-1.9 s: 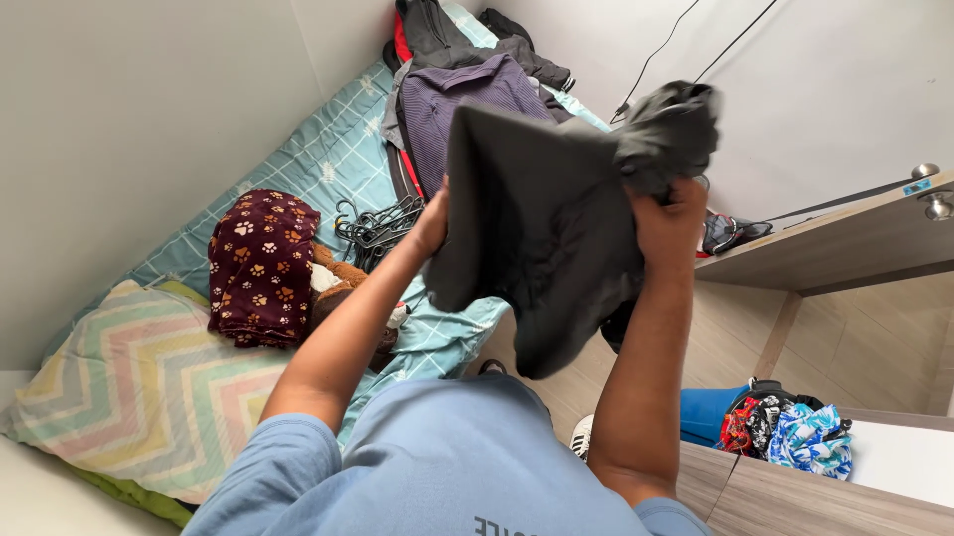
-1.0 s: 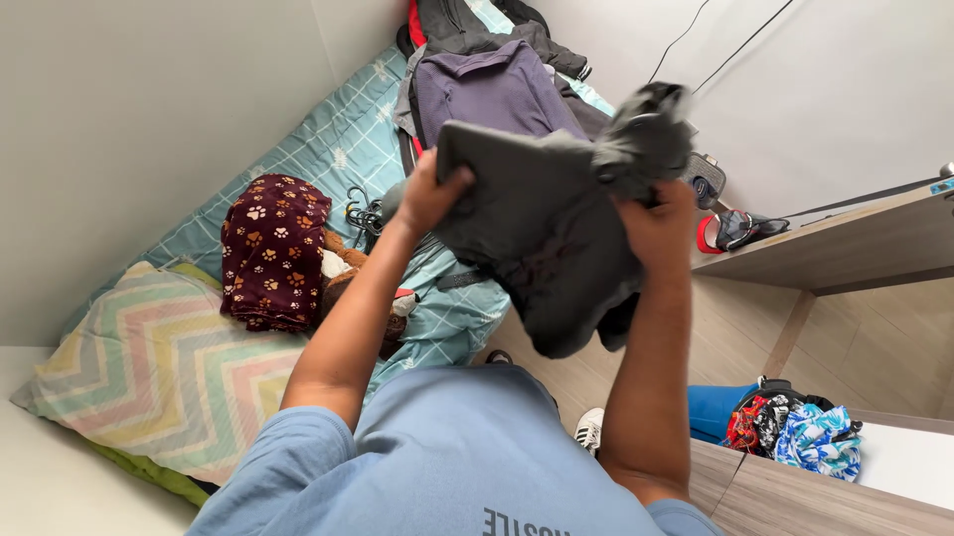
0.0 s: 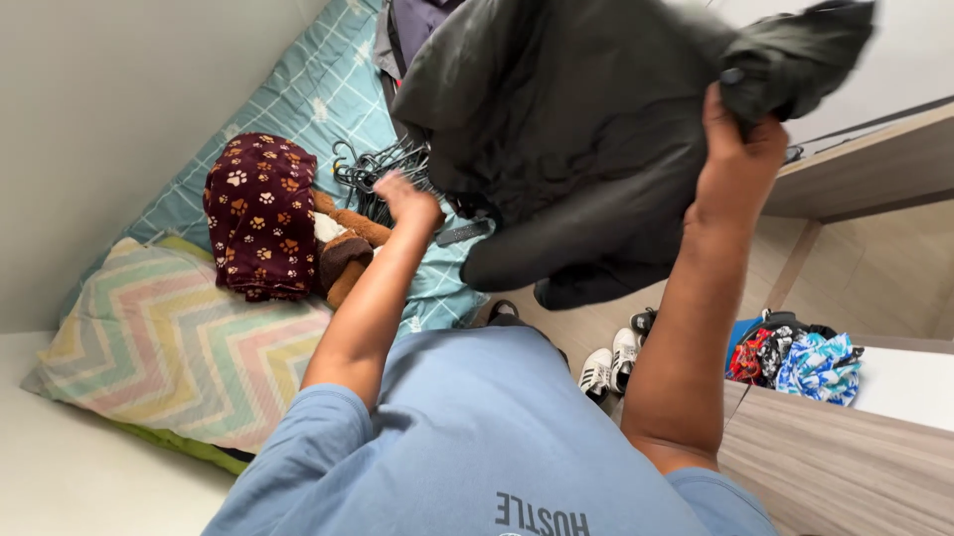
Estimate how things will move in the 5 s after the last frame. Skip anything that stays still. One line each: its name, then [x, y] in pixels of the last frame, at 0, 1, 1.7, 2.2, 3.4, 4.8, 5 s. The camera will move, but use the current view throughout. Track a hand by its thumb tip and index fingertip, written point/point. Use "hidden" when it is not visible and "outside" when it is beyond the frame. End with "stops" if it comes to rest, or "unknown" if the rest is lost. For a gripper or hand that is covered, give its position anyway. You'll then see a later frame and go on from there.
dark gray hooded jacket on a black hanger: [581, 134] [578, 142] [586, 138] [554, 174] [468, 225] [368, 228] [331, 208]
left hand: [447, 196]/[435, 159] [447, 170]/[404, 150] [470, 154]/[438, 126] [426, 129]/[376, 99] [475, 267]/[467, 243] [315, 209]/[297, 205] [298, 186]/[264, 189]
right hand: [712, 91]/[709, 94] [731, 93]/[726, 85] [695, 106]/[689, 91] [588, 154]/[586, 133] [501, 222]/[474, 205] [312, 69]/[286, 13] [289, 82]/outside

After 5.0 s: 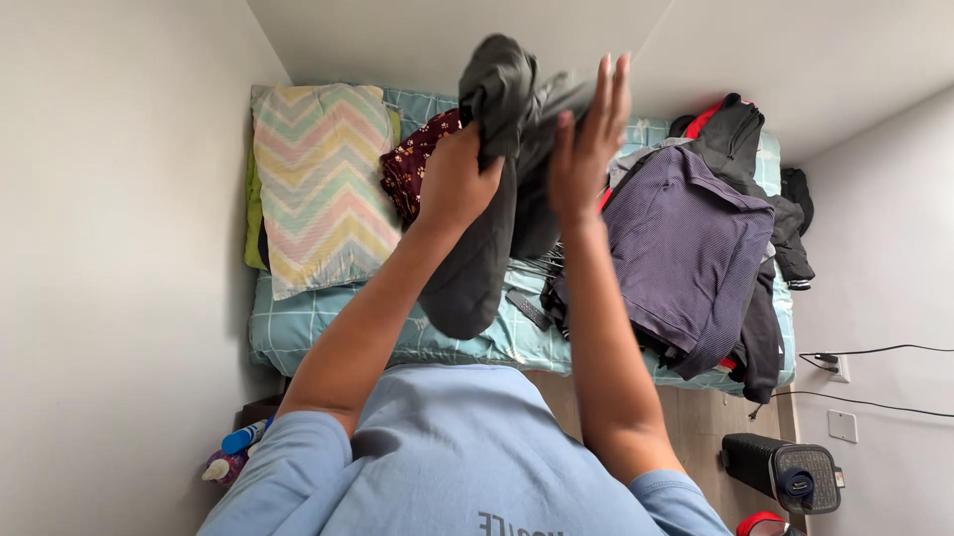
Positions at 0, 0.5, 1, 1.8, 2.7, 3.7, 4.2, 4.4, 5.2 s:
dark gray hooded jacket on a black hanger: [499, 182] [495, 155] [493, 179] [509, 216] [510, 215] [490, 243] [498, 237] [507, 259] [502, 249]
left hand: [501, 153]/[486, 135] [490, 132]/[482, 128] [477, 139]/[474, 143] [489, 194]/[479, 185] [495, 183]/[496, 173] [483, 238]/[488, 204] [502, 190]/[507, 169] [476, 235]/[493, 227] [494, 261]/[468, 258]
right hand: [562, 110]/[598, 67] [577, 200]/[584, 187] [516, 224]/[533, 215] [550, 230]/[557, 214] [573, 277]/[584, 262] [523, 240]/[548, 229] [521, 240]/[533, 225] [558, 232]/[570, 216] [559, 246]/[560, 218]

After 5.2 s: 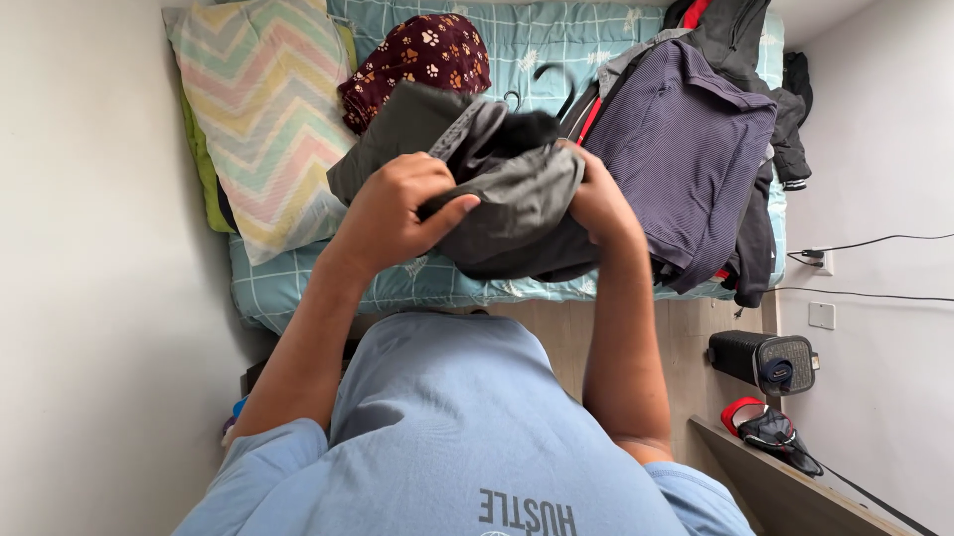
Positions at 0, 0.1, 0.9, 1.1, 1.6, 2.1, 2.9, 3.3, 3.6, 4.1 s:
dark gray hooded jacket on a black hanger: [484, 186] [491, 208] [501, 127] [458, 136] [469, 96] [407, 103] [447, 100] [433, 109] [426, 94] [433, 111]
left hand: [476, 205]/[447, 202] [471, 215]/[461, 196] [417, 171]/[447, 177] [417, 168]/[437, 170] [463, 197]/[455, 120] [344, 102]/[364, 83] [348, 16]/outside [360, 27]/[366, 22] [400, 121]/[397, 86] [421, 122]/[388, 46]
right hand: [548, 175]/[547, 143] [551, 189]/[540, 164] [572, 125]/[570, 98] [528, 148]/[523, 111] [480, 130]/[515, 88] [552, 148]/[589, 96] [545, 119]/[548, 81] [494, 150]/[481, 122] [510, 166]/[495, 137] [502, 148]/[506, 123]

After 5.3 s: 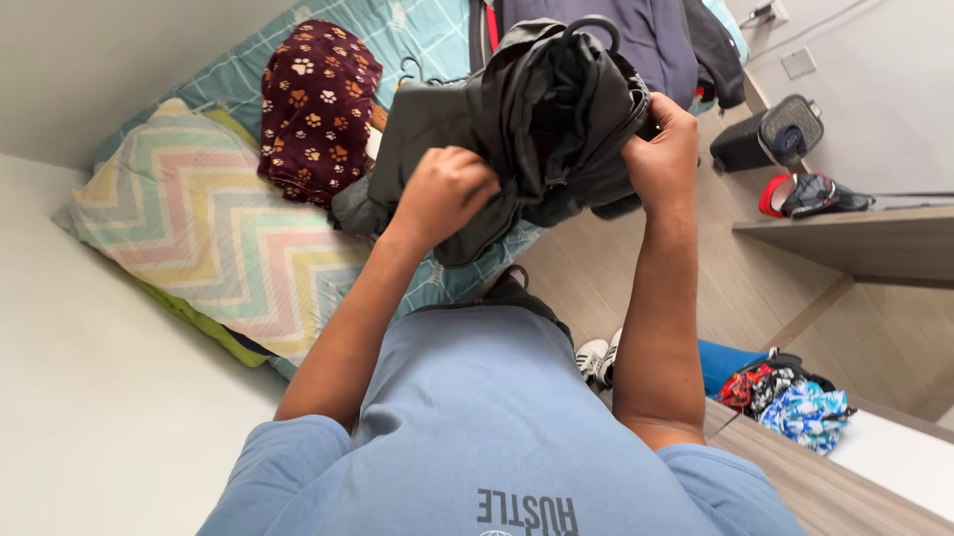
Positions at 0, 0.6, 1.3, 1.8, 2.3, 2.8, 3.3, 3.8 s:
dark gray hooded jacket on a black hanger: [507, 141] [587, 163] [785, 135] [806, 126] [805, 99] [759, 44] outside outside
left hand: [494, 189]/[486, 183] [545, 180]/[542, 156] [693, 123]/[679, 114] [729, 111]/[734, 97] [750, 77]/[755, 63] [700, 27]/[706, 12] outside outside
right hand: [615, 118]/[619, 110] [699, 156]/[716, 114] [928, 122]/[950, 122] [917, 123]/[932, 117] [925, 86]/[950, 76] [863, 34]/[885, 20] outside outside

